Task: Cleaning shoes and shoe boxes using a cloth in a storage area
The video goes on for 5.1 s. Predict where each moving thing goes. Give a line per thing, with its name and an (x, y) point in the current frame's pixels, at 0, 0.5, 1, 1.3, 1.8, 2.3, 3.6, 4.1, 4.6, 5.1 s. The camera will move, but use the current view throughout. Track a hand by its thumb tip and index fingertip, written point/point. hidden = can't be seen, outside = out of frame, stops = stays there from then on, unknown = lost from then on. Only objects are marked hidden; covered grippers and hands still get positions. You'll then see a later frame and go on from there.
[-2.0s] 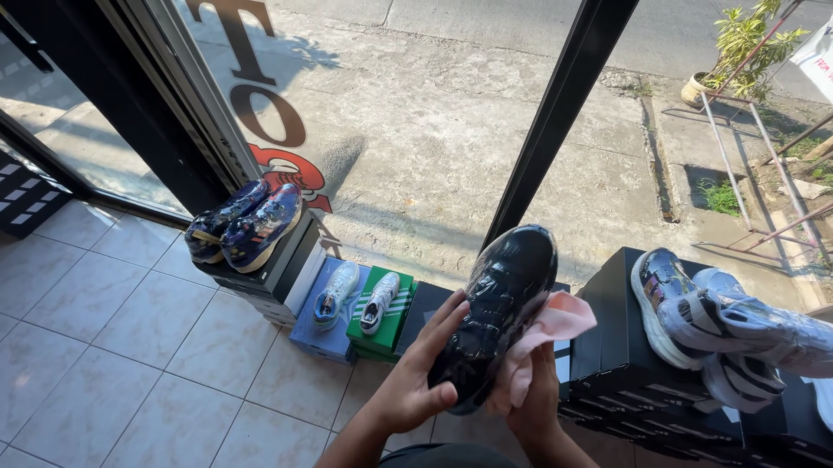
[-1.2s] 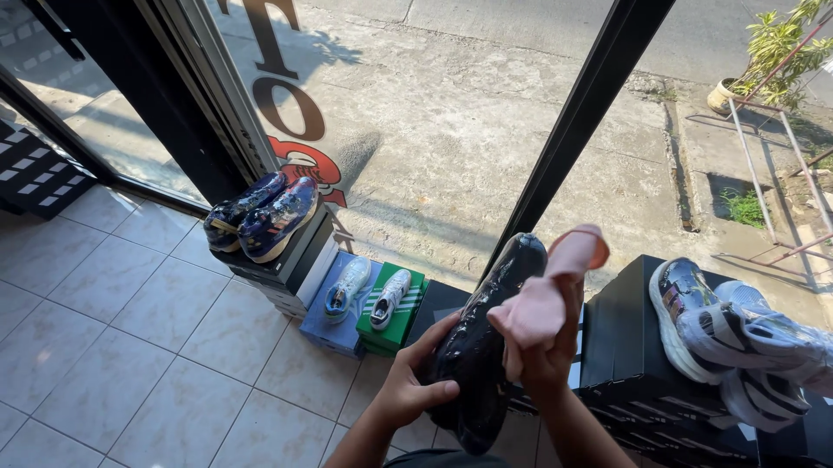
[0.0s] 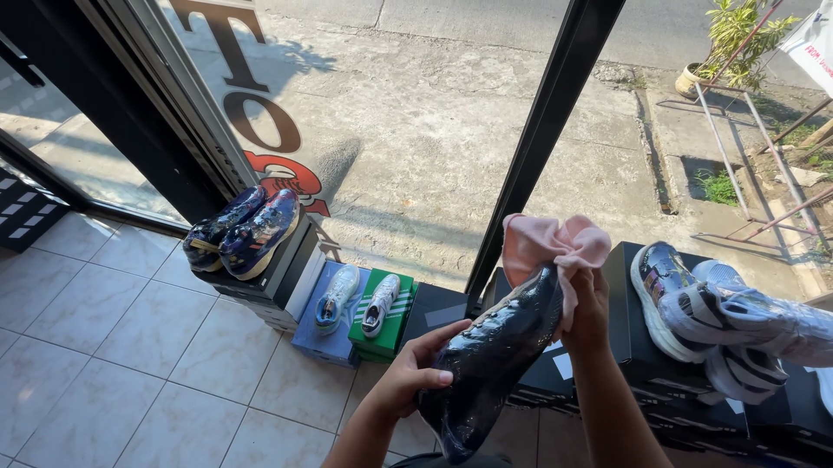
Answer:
black plastic-wrapped sneaker: (492, 358) (448, 300) (465, 288) (485, 302) (482, 310) (456, 288) (532, 325) (456, 340) (437, 347) (496, 331)
pink cloth: (556, 254) (497, 348) (518, 339) (517, 358) (509, 388) (521, 355) (518, 408) (458, 410) (445, 397) (536, 403)
left hand: (448, 382)/(470, 326) (420, 349)/(419, 285) (456, 359)/(436, 294) (477, 384)/(464, 311) (445, 324)/(449, 295) (450, 345)/(424, 303) (511, 407)/(480, 379) (446, 411)/(437, 380) (432, 408)/(428, 383) (513, 399)/(508, 377)
right hand: (566, 275)/(556, 258) (497, 377)/(479, 348) (479, 388)/(480, 351) (495, 369)/(483, 336) (500, 376)/(493, 344) (458, 394)/(480, 355) (506, 405)/(509, 402) (448, 407)/(457, 405) (432, 395)/(444, 394) (522, 409)/(534, 398)

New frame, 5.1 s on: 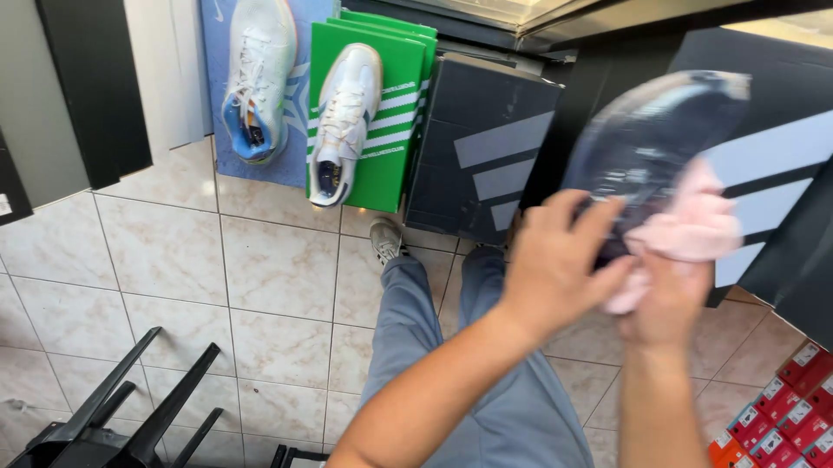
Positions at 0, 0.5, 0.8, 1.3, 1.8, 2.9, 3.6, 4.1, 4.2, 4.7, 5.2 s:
black plastic-wrapped sneaker: (644, 156) outside (705, 67) (526, 100) (535, 47) stops
pink cloth: (687, 227) (776, 204) (630, 159) (523, 152) (736, 328) hidden outside hidden hidden hidden hidden
left hand: (621, 260)/(610, 194) (720, 237)/(735, 166) (595, 200)/(576, 135) (493, 181)/(474, 137) (769, 355)/(780, 296) unknown
right hand: (639, 252)/(676, 206) (697, 232)/(753, 186) (571, 208)/(602, 157) (493, 182)/(507, 156) (718, 399)/(719, 359) unknown

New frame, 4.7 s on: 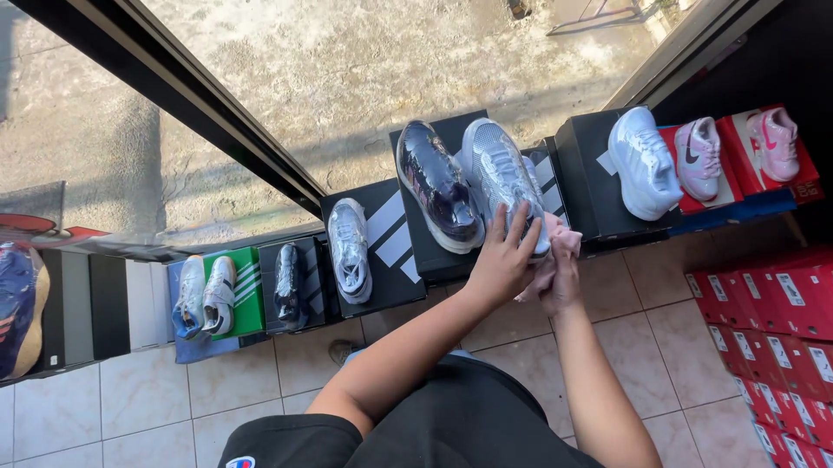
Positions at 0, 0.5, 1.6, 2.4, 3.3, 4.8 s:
pink cloth: (553, 250) (564, 268) (415, 274) (537, 141) (475, 216) (365, 316)
white plastic-wrapped running shoe: (504, 182) (511, 186) (373, 200) (373, 174) (365, 223) hidden
left hand: (529, 265)/(540, 220) (529, 313)/(538, 269) (401, 258)/(396, 234) (419, 161)/(405, 142) (363, 246)/(369, 240) (314, 329)/(306, 313)
right hand: (556, 235)/(556, 230) (541, 313)/(546, 274) (398, 273)/(416, 270) (504, 167)/(512, 159) (464, 243)/(480, 230) (349, 311)/(367, 298)

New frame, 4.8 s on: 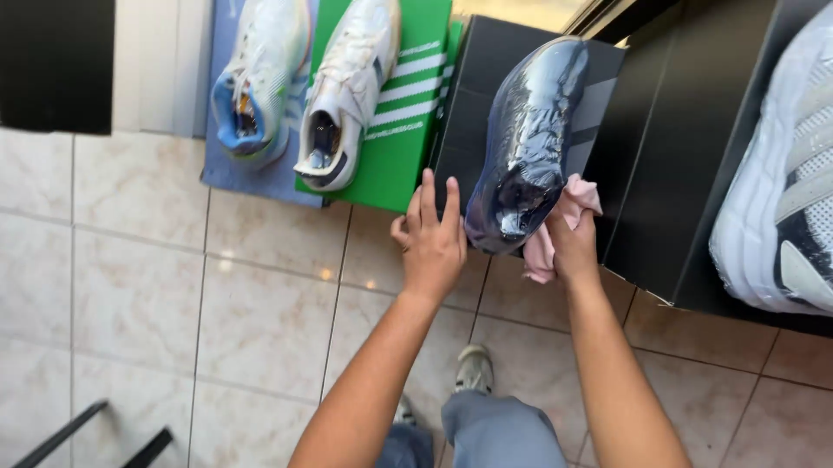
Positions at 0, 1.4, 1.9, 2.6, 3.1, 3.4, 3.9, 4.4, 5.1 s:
black plastic-wrapped sneaker: (527, 146) (582, 249) (376, 402) (344, 272) (320, 269) (324, 267) (303, 264) (369, 233) (385, 35)
pink cloth: (562, 221) (639, 330) (457, 443) (395, 299) (403, 256) (365, 234) (361, 234) (336, 231) (373, 244)
black Adidas shoe box with grey stripes: (521, 137) (595, 368) outside (312, 303) (274, 294) stops
left hand: (459, 219)/(455, 182) (488, 398)/(472, 372) outside (309, 326)/(299, 316) (340, 327)/(301, 284) (341, 310)/(307, 289) (316, 307)/(275, 291) (330, 346)/(268, 304) (389, 160)/(317, 105)
right hand: (541, 203)/(566, 186) (622, 331)/(645, 265) (436, 455)/(439, 398) (371, 301)/(394, 274) (397, 261)/(398, 257) (360, 255)/(359, 240) (351, 270)/(350, 244) (350, 277)/(354, 250) (357, 279)/(358, 245)

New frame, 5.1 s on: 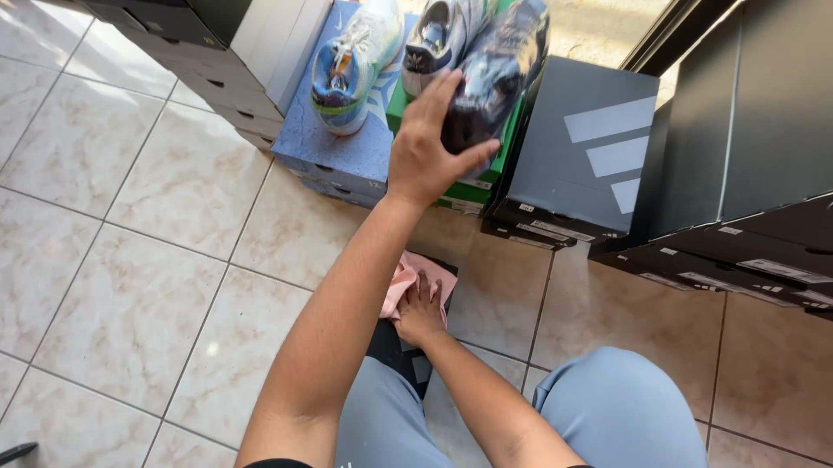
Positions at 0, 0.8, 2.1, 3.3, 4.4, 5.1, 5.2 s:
black plastic-wrapped sneaker: (495, 75) (577, 147) stops
pink cloth: (416, 283) (415, 276) (472, 346) (388, 301) (418, 414) (489, 316) (489, 327)
black Adidas shoe box with grey stripes: (404, 331) (415, 341) (424, 319) (424, 317) (427, 314) (422, 308) (437, 311)
left hand: (493, 151)/(455, 75) (367, 339)/(366, 335) (370, 332)/(373, 326) (403, 315)/(391, 295) (411, 405)/(416, 415) (375, 344)/(367, 327) (377, 351)/(370, 334)
right hand: (392, 316)/(401, 282) (405, 314)/(407, 292) (457, 342)/(487, 332) (424, 301)/(425, 273) (428, 308)/(447, 277) (489, 298)/(496, 291) (489, 302)/(482, 298)

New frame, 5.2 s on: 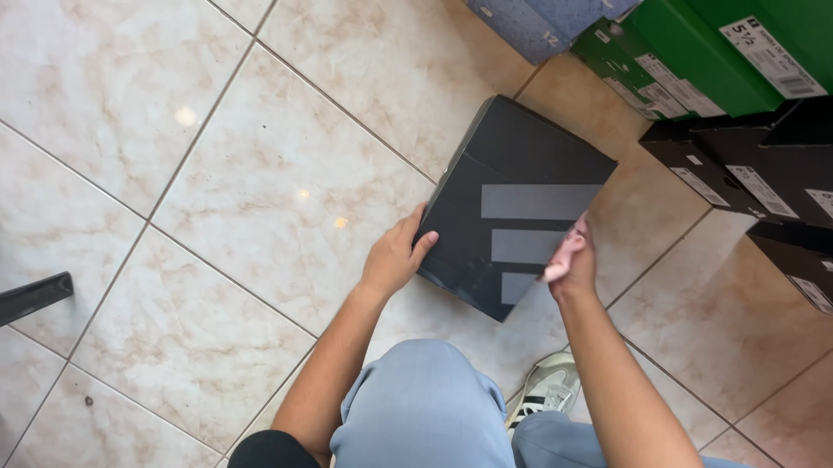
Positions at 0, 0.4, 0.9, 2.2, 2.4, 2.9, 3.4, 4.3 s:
pink cloth: (565, 254) (460, 234) (426, 121) (397, 269) (549, 221) (651, 276) (622, 338) outside
black Adidas shoe box with grey stripes: (514, 208) (497, 204) (465, 201) (442, 204) (492, 207) (492, 201) (517, 196) (517, 196)
black Adidas shoe box with grey stripes: (800, 169) (800, 169) (800, 169) (800, 169) (800, 169) (800, 169) (800, 169) outside
left hand: (434, 234)/(424, 204) (352, 236)/(385, 160) (360, 191)/(329, 138) (330, 184)/(309, 121) (415, 205)/(398, 133) (445, 211)/(434, 167) (431, 208)/(434, 167) outside/(745, 122)
right hand: (584, 225)/(573, 215) (459, 237)/(480, 166) (414, 157)/(436, 112) (417, 278)/(405, 264) (539, 224)/(527, 187) (644, 255)/(622, 228) (573, 333)/(579, 309) outside

